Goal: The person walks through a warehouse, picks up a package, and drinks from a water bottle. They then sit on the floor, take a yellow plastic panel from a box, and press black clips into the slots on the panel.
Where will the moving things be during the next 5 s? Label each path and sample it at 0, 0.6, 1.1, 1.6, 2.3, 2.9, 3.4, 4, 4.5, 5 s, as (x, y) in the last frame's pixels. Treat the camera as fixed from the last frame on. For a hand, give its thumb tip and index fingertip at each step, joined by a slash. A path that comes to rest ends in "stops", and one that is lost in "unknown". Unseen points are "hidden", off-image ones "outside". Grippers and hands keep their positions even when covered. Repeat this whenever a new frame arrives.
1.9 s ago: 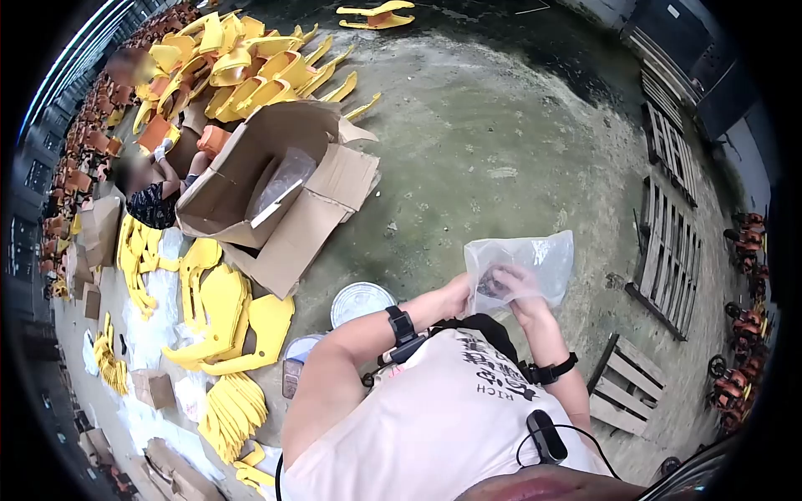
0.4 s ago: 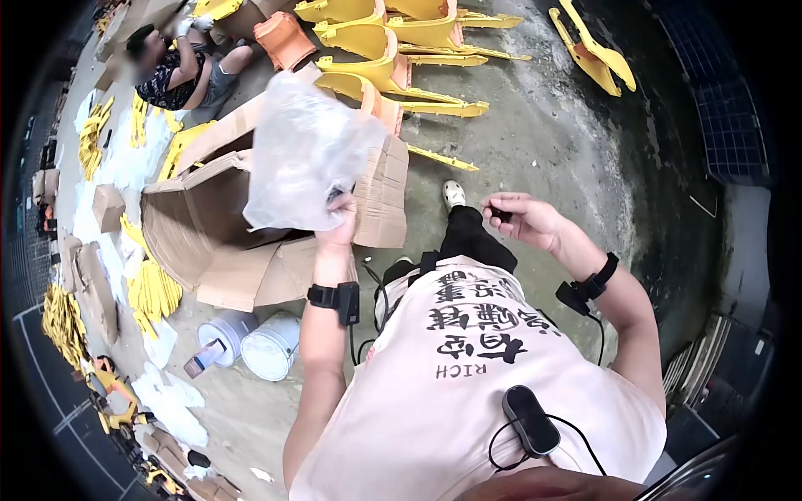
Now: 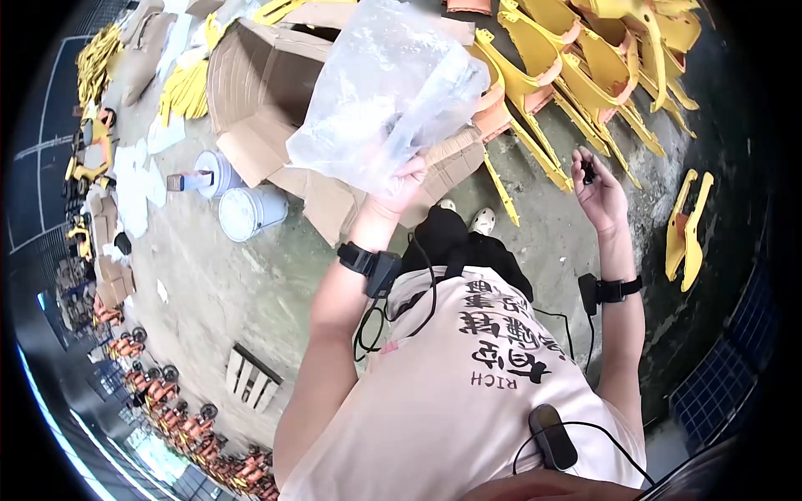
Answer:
clear plastic bag: (386, 98) (334, 71) (345, 143) (354, 127) (417, 95) (424, 113) (415, 126) (409, 26) (409, 23) (390, 85)
small black clips: (586, 170) (514, 36) outside outside outside hidden hidden hidden hidden hidden
left hand: (381, 128)/(397, 111) (332, 94)/(347, 69) (350, 163)/(351, 151) (369, 132)/(366, 115) (434, 97)/(436, 88) (440, 113)/(438, 106) (449, 123)/(446, 121) (455, 35)/(438, 26) (463, 35)/(447, 26) (410, 89)/(412, 75)
right hand: (597, 157)/(582, 148) (517, 19)/(504, 18) outside outside outside outside outside unknown

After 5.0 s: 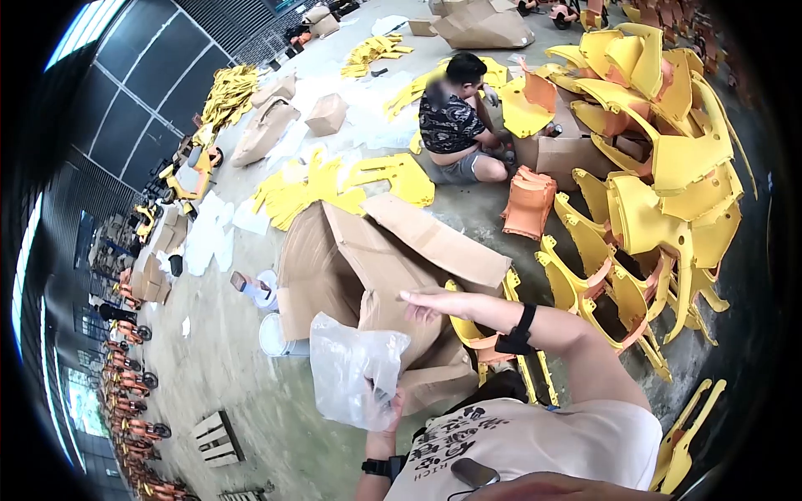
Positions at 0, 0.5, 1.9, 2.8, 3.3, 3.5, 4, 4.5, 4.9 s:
clear plastic bag: (357, 373) (303, 477) (198, 424) (221, 320) (191, 289) (185, 284) (178, 270) (166, 260) (165, 257)
left hand: (368, 379)/(374, 370) (323, 481)/(332, 473) (215, 456)/(222, 452) (181, 365)/(185, 366) (180, 360)/(183, 362) (160, 320)/(163, 321) (159, 321)/(161, 322) (157, 309)/(159, 311) (143, 279)/(145, 279)
right hand: (406, 291)/(402, 298) (294, 466)/(300, 467) (197, 420)/(202, 422) (219, 320)/(224, 319) (192, 290)/(191, 290) (186, 285)/(185, 285) (177, 274)/(177, 273) (166, 260)/(166, 260) (165, 255)/(165, 255)

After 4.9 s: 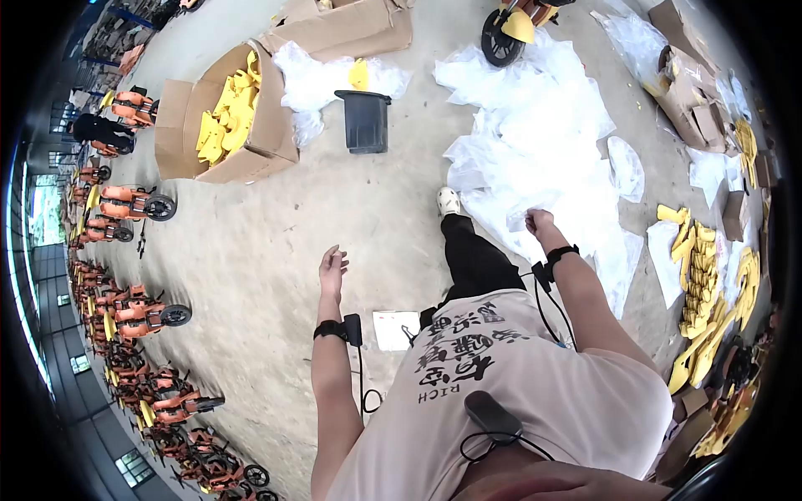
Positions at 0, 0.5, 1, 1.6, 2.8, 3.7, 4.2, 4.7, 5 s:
clear plastic bag: (526, 215) (441, 80) hidden hidden hidden hidden hidden hidden hidden
left hand: (338, 249)/(339, 242) (357, 294)/(359, 296) (343, 150)/(345, 155) (475, 29)/(483, 30) (658, 41)/(656, 45) outside outside outside outside
right hand: (527, 207)/(527, 207) (437, 82)/(440, 82) (475, 100)/(476, 105) (508, 194)/(505, 199) (691, 110)/(688, 115) unknown

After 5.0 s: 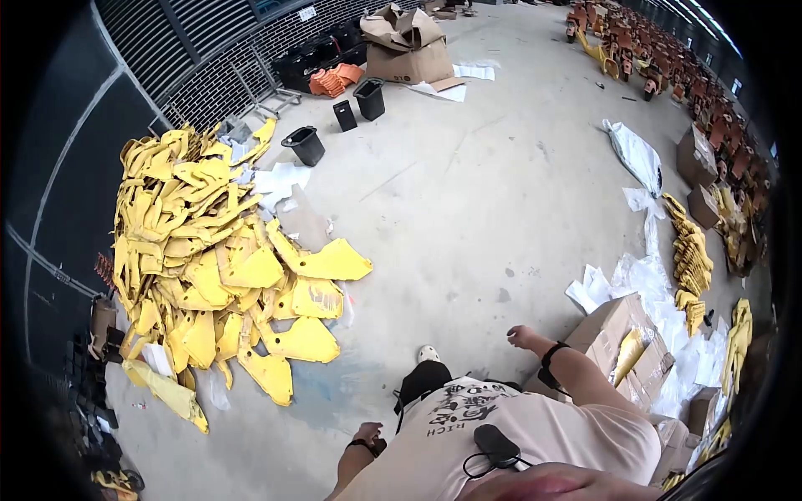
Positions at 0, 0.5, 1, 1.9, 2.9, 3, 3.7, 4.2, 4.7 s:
left hand: (382, 419)/(380, 424) (370, 204)/(371, 209) (345, 219)/(345, 222) (353, 110)/(354, 114) (403, 48)/(402, 50) (418, 46)/(417, 48) (451, 38)/(450, 40) (450, 23)/(450, 25) (440, 19)/(440, 20)
right hand: (509, 337)/(509, 335) (531, 313)/(533, 315) (448, 93)/(449, 95) (433, 63)/(435, 67) (446, 75)/(447, 81) (451, 69)/(452, 74) (487, 18)/(488, 20) (507, 39)/(509, 42) (497, 15)/(498, 17)

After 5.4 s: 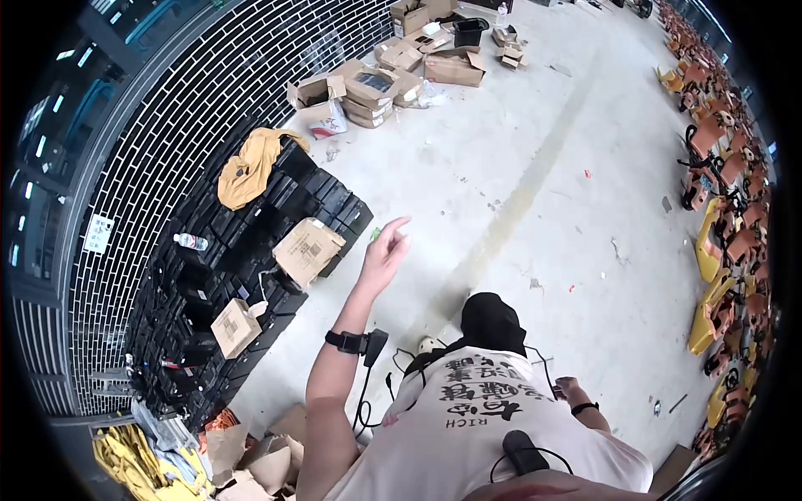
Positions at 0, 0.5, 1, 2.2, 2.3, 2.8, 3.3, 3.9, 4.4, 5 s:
black plastic-wrapped package: (375, 80) (375, 80) (375, 80) (375, 80) (375, 80) (364, 91) (362, 86) (362, 74) (379, 46) (415, 60)
left hand: (408, 246)/(406, 228) outside (356, 115)/(353, 118) (358, 75)/(354, 77) (356, 70)/(353, 72) (343, 72)/(340, 72) (345, 71)/(342, 72) (345, 71)/(343, 71) (362, 53)/(361, 57) (407, 57)/(407, 64)
right hand: (555, 376)/(554, 376) (540, 156)/(539, 159) (495, 124)/(495, 129) (372, 81)/(382, 78) (370, 79)/(382, 78) (369, 82)/(383, 84) (365, 77)/(376, 81) (363, 72)/(371, 72) (378, 42)/(384, 43) (425, 52)/(427, 59)

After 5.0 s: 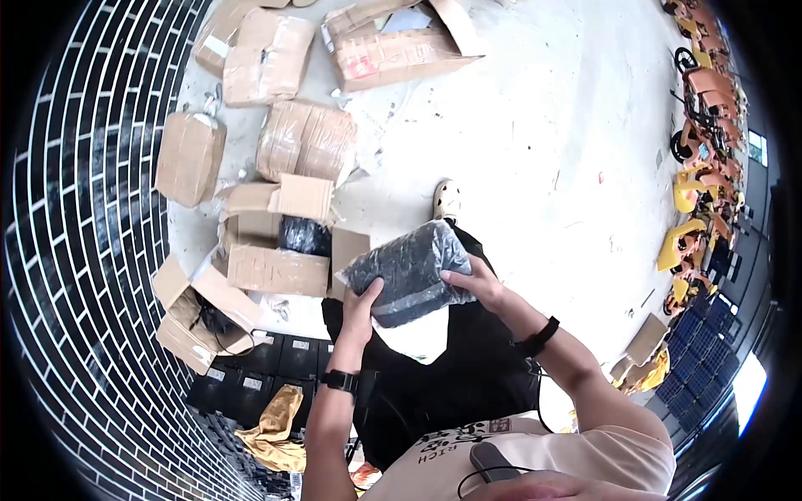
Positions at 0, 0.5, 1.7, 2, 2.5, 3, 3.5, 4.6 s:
black plastic-wrapped package: (407, 273) (523, 193) (464, 33) stops
left hand: (382, 279)/(375, 264) (514, 180)/(499, 171) (431, 94)/(413, 102) (567, 61)/(555, 68) outside unknown
right hand: (445, 277)/(440, 260) (555, 189)/(547, 191) (603, 127)/(601, 131) (664, 149)/(660, 154) (690, 17)/(685, 17) outside unknown

